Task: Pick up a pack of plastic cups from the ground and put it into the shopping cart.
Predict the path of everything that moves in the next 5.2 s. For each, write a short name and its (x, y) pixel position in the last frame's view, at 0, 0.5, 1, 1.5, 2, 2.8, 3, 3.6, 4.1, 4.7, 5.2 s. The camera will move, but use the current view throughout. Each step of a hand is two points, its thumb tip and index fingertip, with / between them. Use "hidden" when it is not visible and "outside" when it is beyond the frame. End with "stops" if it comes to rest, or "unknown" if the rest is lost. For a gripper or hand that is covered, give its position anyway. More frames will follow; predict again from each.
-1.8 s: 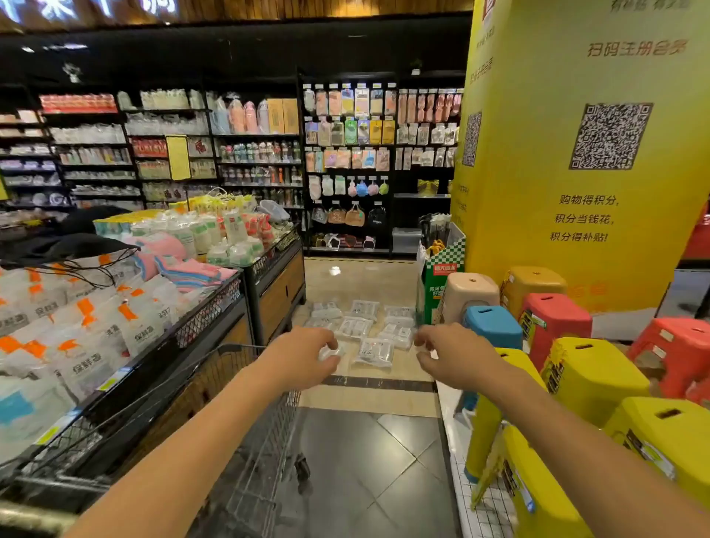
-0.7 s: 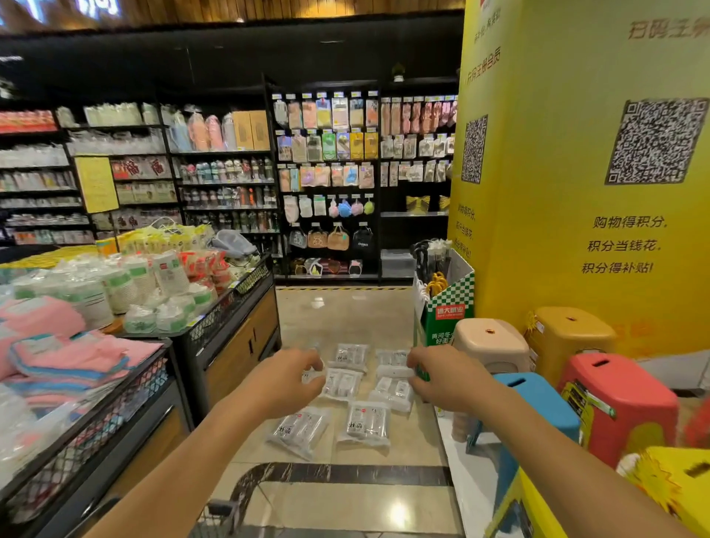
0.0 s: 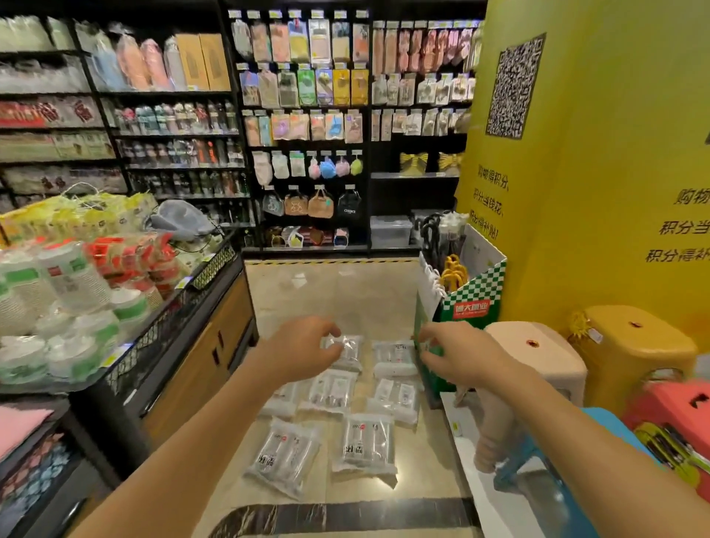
clear pack of plastic cups: (367, 443) (367, 443) (367, 443) (368, 439) (355, 369) (276, 204) (253, 202) (176, 250) (57, 374) outside outside
left hand: (343, 339)/(342, 330) (363, 305)/(363, 304) (354, 374)/(352, 367) (355, 436)/(350, 421) (342, 364)/(335, 353) (254, 194)/(241, 186) (233, 191)/(214, 185) (153, 247)/(111, 245) outside outside unknown
right hand: (417, 351)/(415, 338) (406, 309)/(406, 305) (387, 375)/(389, 370) (380, 435)/(385, 422) (368, 363)/(370, 350) (291, 187)/(287, 177) (266, 183)/(258, 173) (178, 219)/(150, 209) (31, 324)/outside outside unknown

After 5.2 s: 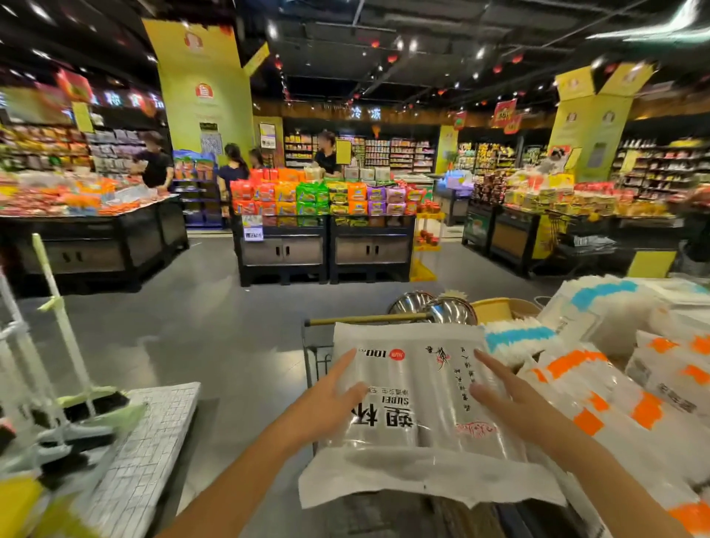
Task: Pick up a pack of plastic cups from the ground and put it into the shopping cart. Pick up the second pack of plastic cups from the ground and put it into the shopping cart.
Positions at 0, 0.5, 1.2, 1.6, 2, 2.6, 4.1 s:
clear pack of plastic cups: (419, 408) (383, 356) (392, 449) (385, 492) (381, 499) (389, 429) hidden
left hand: (367, 381)/(355, 345) (354, 357)/(345, 332) (369, 460)/(363, 427) (363, 492)/(354, 462) (359, 504)/(352, 476) (370, 380)/(365, 376) outside
right hand: (469, 383)/(473, 351) (422, 354)/(425, 330) (418, 448)/(416, 425) (410, 490)/(410, 468) (404, 488)/(407, 473) (403, 382)/(405, 373) outside

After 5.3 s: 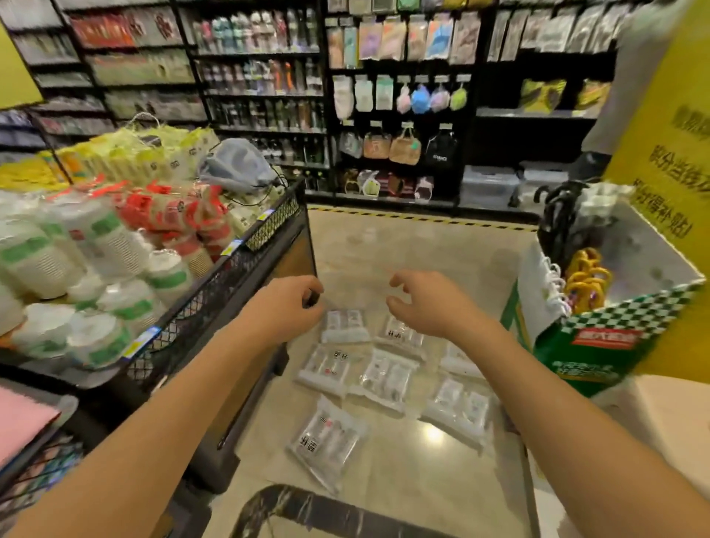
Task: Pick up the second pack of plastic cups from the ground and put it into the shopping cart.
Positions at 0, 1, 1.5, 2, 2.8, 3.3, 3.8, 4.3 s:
clear pack of plastic cups: (327, 441) (327, 441) (327, 441) (330, 438) (398, 240) (473, 169) (521, 218) (241, 528)
left hand: (327, 298)/(325, 286) (318, 293)/(323, 283) (313, 373)/(319, 363) (319, 420)/(323, 404) (388, 211)/(393, 196) (461, 122)/(478, 108) (530, 137)/(590, 126) (311, 390)/outside
right hand: (388, 297)/(391, 281) (356, 298)/(366, 289) (344, 389)/(353, 379) (345, 434)/(357, 424) (434, 227)/(453, 219) (531, 148)/(566, 128) (576, 222)/(657, 216) unknown

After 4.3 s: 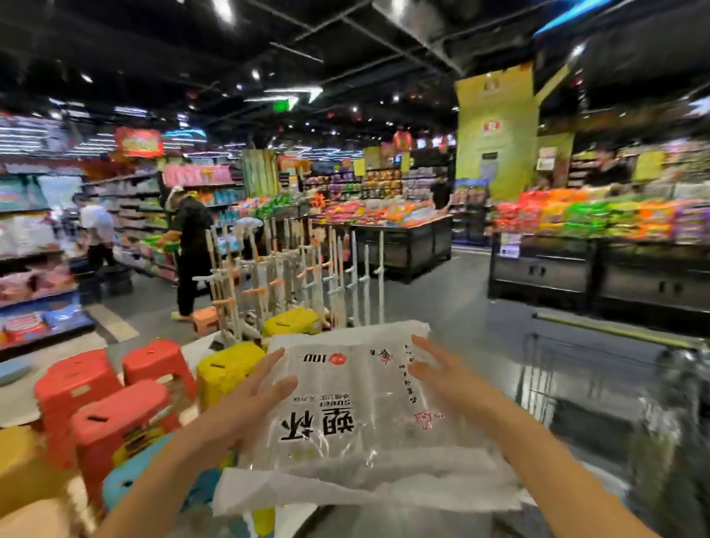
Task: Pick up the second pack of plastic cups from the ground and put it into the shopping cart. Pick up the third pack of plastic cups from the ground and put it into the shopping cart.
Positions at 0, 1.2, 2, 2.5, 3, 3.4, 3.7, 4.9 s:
clear pack of plastic cups: (357, 416) (565, 388) (599, 417) (587, 477) (579, 537) outside (579, 507) hidden
left hand: (305, 369)/(293, 341) (526, 343)/(522, 323) (560, 399)/(552, 379) (552, 467)/(547, 443) (545, 523)/(542, 494) (543, 530)/(539, 500) (560, 475)/(558, 470) (505, 298)/(495, 294)
right hand: (410, 363)/(412, 333) (638, 378)/(653, 358) (645, 423)/(654, 406) (626, 497)/(635, 480) outside outside (608, 503)/(612, 503) (540, 301)/(533, 296)

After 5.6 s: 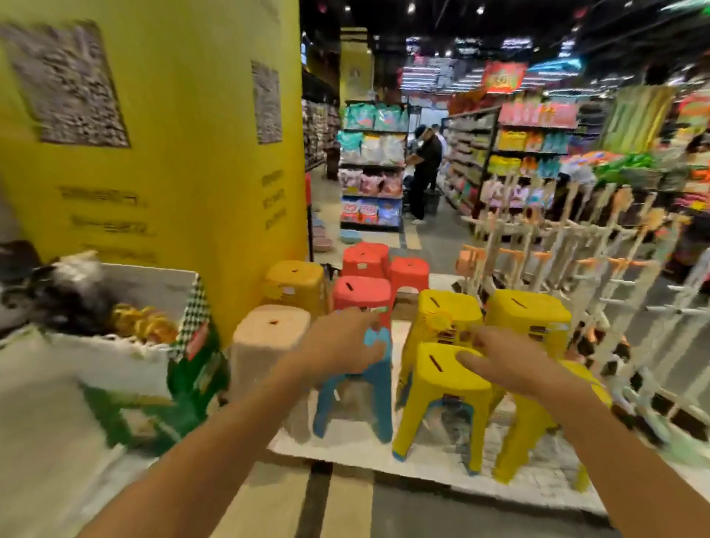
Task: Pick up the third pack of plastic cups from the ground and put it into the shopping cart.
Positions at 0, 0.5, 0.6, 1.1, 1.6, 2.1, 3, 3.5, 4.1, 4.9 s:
clear pack of plastic cups: hidden outside outside outside outside outside outside outside outside (138, 385)
left hand: (390, 346)/(380, 331) (92, 410)/(80, 404) (11, 457)/outside outside outside outside outside outside outside (49, 318)/(98, 287)
right hand: (458, 352)/(462, 337) (194, 368)/(196, 357) (134, 395)/(138, 380) outside outside outside outside outside outside (131, 390)/(189, 360)

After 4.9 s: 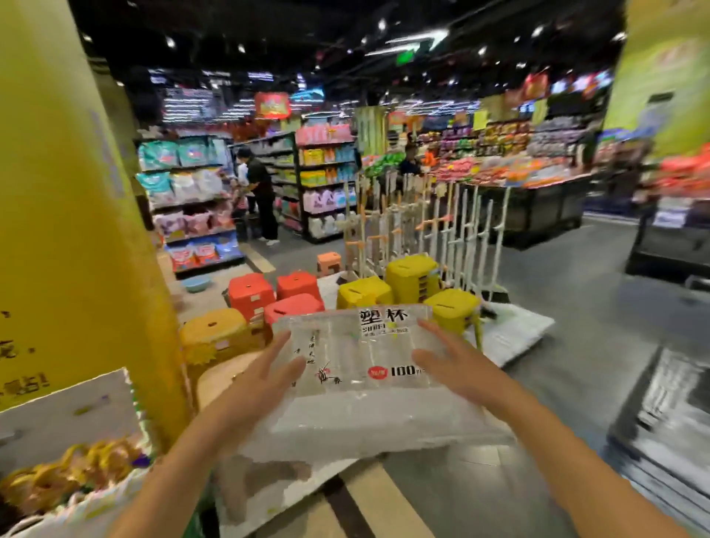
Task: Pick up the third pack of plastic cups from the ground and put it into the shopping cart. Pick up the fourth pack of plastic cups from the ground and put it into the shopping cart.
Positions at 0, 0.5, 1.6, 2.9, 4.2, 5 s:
clear pack of plastic cups: (364, 380) (609, 378) outside outside outside hidden
left hand: (314, 349)/(300, 321) (563, 334)/(544, 312) outside (698, 418)/(696, 399) outside (647, 251)/(633, 251)
right hand: (418, 349)/(422, 320) (683, 365)/(689, 335) outside outside outside (690, 246)/(681, 246)

